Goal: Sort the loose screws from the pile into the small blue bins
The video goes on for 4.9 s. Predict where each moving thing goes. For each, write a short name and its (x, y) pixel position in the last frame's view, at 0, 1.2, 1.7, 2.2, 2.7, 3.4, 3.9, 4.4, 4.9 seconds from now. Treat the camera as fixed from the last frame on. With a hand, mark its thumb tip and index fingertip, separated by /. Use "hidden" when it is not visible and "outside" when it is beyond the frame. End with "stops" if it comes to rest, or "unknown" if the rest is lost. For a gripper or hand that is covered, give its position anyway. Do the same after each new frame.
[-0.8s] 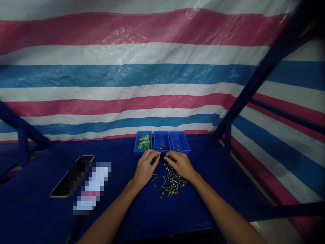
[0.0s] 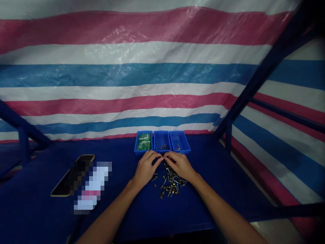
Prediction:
small metal screw: (164, 157) (171, 150) (171, 150) (172, 150) (171, 149) (163, 156) (167, 152) (178, 147) (172, 147)
left hand: (162, 159)/(163, 157) (163, 162)/(165, 160) (164, 164)/(167, 161) (163, 165)/(165, 164) (162, 163)/(164, 164) (162, 158)/(162, 159) stops
right hand: (167, 158)/(163, 158) (173, 150)/(171, 151) (173, 150)/(172, 152) (173, 150)/(172, 152) (173, 150)/(172, 152) (166, 159)/(163, 157) (169, 155)/(168, 155) (179, 151)/(176, 153) (174, 151)/(172, 150)

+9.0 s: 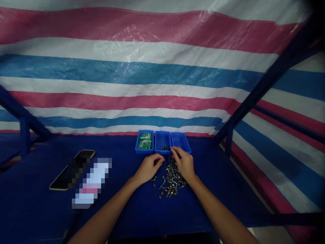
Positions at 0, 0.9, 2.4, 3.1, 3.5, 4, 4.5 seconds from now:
small metal screw: hidden (163, 161) (161, 157) stops
left hand: (163, 159)/(165, 160) (165, 161)/(165, 160) (161, 157)/(158, 160) (162, 156)/(163, 157) (161, 156)/(165, 154) (161, 156)/(159, 158) (162, 155)/(162, 156)

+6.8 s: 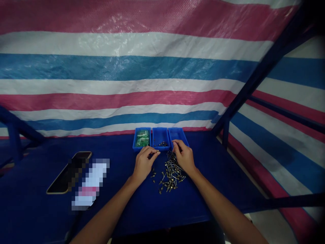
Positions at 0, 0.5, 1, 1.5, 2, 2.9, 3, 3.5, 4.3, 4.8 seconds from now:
small metal screw: (158, 151) (155, 147) (149, 144) (150, 144) (154, 144) hidden hidden hidden hidden hidden
left hand: (159, 152)/(158, 154) (154, 149)/(157, 148) (150, 146)/(152, 154) (151, 147)/(153, 148) (154, 148)/(155, 146) (154, 149)/(155, 148) (154, 149)/(155, 148) (156, 151)/(157, 150) stops
right hand: (175, 144)/(171, 142) (175, 144)/(171, 142) (174, 144)/(171, 142) (174, 144)/(171, 142) (175, 144)/(171, 143) (168, 153)/(167, 155) (168, 155)/(167, 154) (172, 155)/(170, 153) (170, 155)/(169, 155) (171, 152)/(168, 150)

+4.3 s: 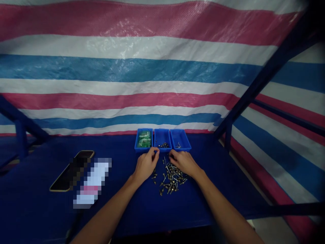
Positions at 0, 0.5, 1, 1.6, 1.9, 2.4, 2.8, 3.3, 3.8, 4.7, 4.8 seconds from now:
small metal screw: (170, 155) (170, 151) (171, 149) (175, 145) stops
left hand: (158, 153)/(159, 151) (158, 153)/(159, 151) (159, 154)/(160, 153) (164, 164)/(164, 163) (162, 160)/(164, 161) (162, 160)/(161, 160) (161, 160)/(163, 159) stops
right hand: (171, 157)/(170, 156) (172, 154)/(170, 151) (172, 151)/(171, 149) (178, 146)/(173, 143) (178, 146)/(173, 141) (176, 147)/(176, 146) (177, 147)/(176, 146) (178, 145)/(176, 144) (176, 146)/(177, 147) (177, 146)/(173, 145) (177, 146)/(173, 145)

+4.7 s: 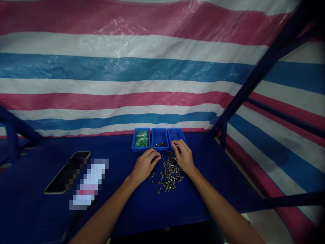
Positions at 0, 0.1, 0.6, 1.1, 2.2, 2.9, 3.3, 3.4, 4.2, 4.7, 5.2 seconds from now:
right hand: (174, 145)/(170, 144) (174, 145)/(170, 144) (173, 145)/(170, 146) (174, 145)/(170, 145) (172, 146)/(172, 150) (172, 144)/(170, 144) (172, 144)/(169, 144) (172, 145)/(169, 144) (173, 145)/(169, 141) stops

